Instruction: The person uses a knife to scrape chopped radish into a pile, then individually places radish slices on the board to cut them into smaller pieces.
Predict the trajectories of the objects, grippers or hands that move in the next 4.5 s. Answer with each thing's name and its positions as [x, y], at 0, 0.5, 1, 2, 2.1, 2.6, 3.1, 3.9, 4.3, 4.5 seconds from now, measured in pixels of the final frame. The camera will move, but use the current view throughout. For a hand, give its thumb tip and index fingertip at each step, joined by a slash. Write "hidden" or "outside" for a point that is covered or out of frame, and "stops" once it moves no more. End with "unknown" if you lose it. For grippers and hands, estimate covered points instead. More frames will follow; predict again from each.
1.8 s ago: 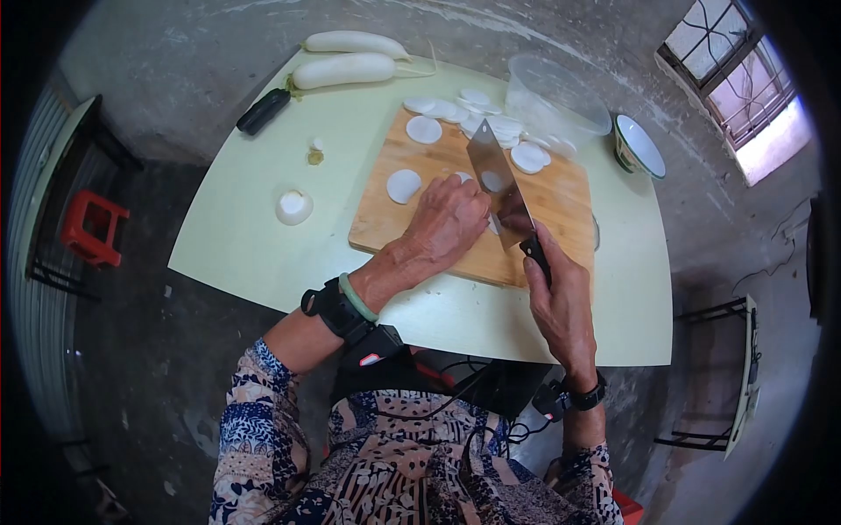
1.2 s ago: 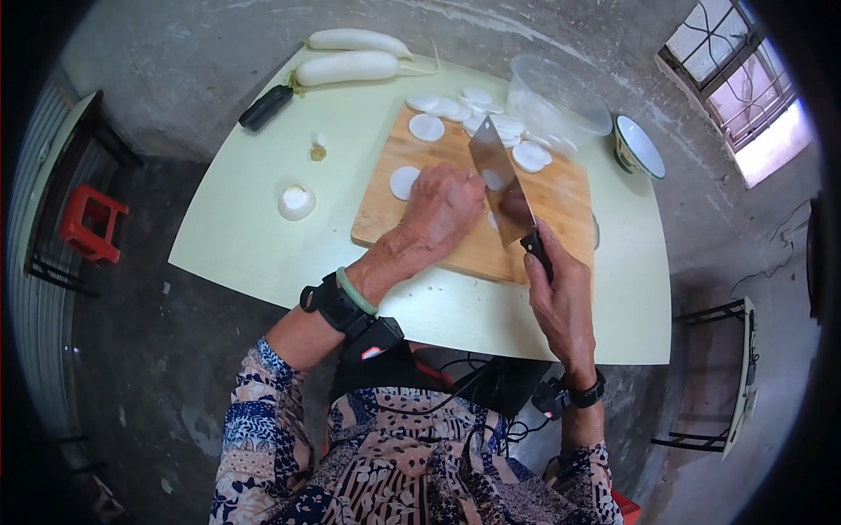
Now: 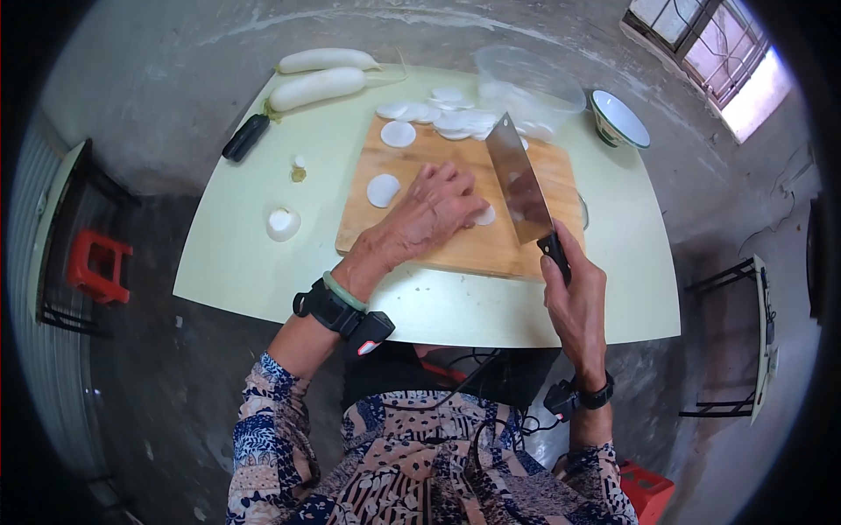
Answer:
cleaver with black handle: [522, 185] [539, 205] [536, 209] [535, 211] [529, 214] [524, 215] [523, 208] [498, 183] [504, 172] [494, 178]
left hand: [463, 221]/[480, 205] [474, 224]/[483, 205] [475, 222]/[471, 211] [467, 217]/[470, 206] [468, 218]/[470, 207] [476, 220]/[476, 209] [478, 210]/[478, 203] stops
right hand: [552, 260]/[556, 226] [565, 282]/[570, 245] [559, 283]/[564, 247] [555, 286]/[564, 245] [550, 287]/[559, 245] [548, 292]/[559, 243] [543, 282]/[557, 229] [526, 260]/[527, 205] [528, 254]/[535, 197] [519, 256]/[523, 202]

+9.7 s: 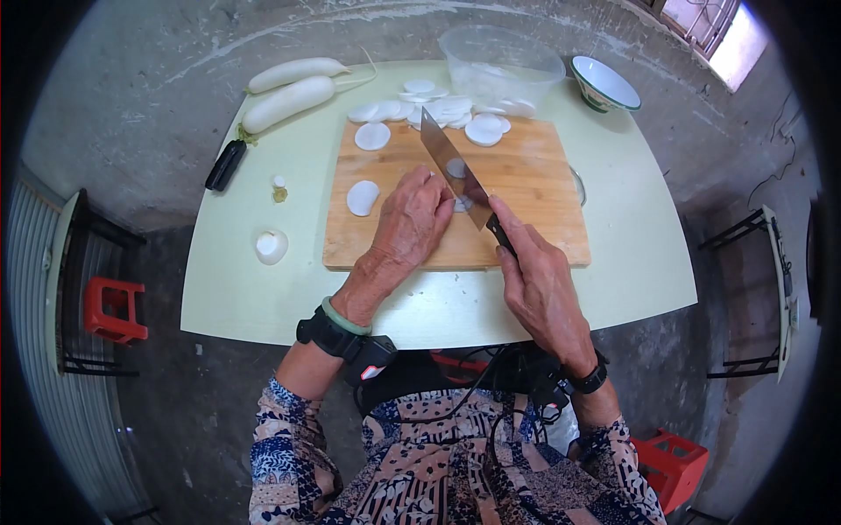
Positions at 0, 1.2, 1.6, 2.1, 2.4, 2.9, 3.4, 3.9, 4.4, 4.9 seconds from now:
cleaver with black handle: [459, 172] [452, 171] [448, 173] [445, 174] [449, 166] [458, 161] [448, 174] [450, 172] [474, 166] [489, 169]
round white radish slice: [420, 180] [420, 180] [420, 180] [420, 180] [420, 180] [420, 180] [420, 180] [420, 180] [420, 180] [410, 151]
left hand: [445, 202]/[438, 199] [441, 202]/[434, 198] [440, 202]/[432, 199] [435, 200]/[430, 197] [429, 193]/[421, 190] [445, 208]/[435, 202] [444, 210]/[435, 205] [434, 196]/[429, 191] [418, 190]/[412, 176] [397, 159]/[388, 154]
right hand: [506, 252]/[498, 196] [502, 252]/[496, 197] [497, 252]/[489, 197] [495, 254]/[487, 198] [497, 254]/[493, 194] [502, 249]/[497, 191] [494, 255]/[485, 200] [497, 251]/[493, 194] [516, 250]/[520, 201] [525, 260]/[533, 213]

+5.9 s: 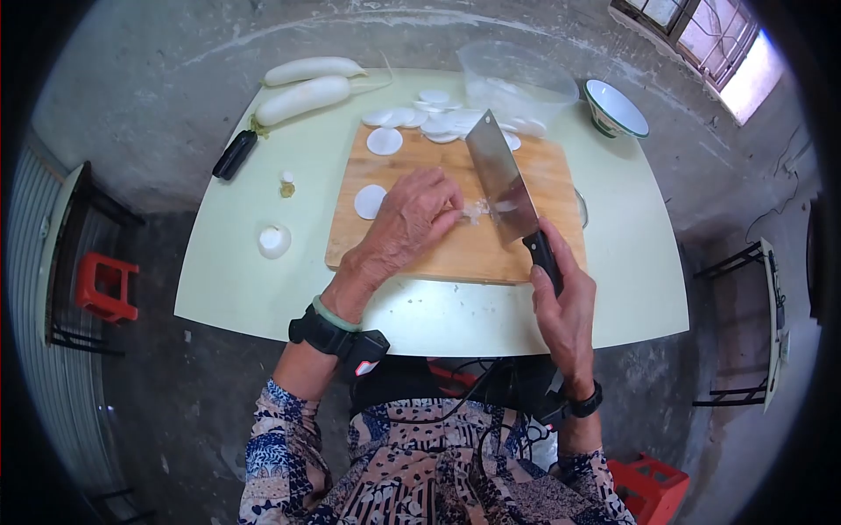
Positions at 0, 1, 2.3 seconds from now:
cleaver with black handle: [505, 182] [472, 171] [455, 192]
left hand: [451, 211]/[447, 203] [443, 228]/[436, 216] [440, 223]/[430, 217]
right hand: [539, 272]/[544, 225] [516, 274]/[516, 216] [505, 276]/[502, 221]

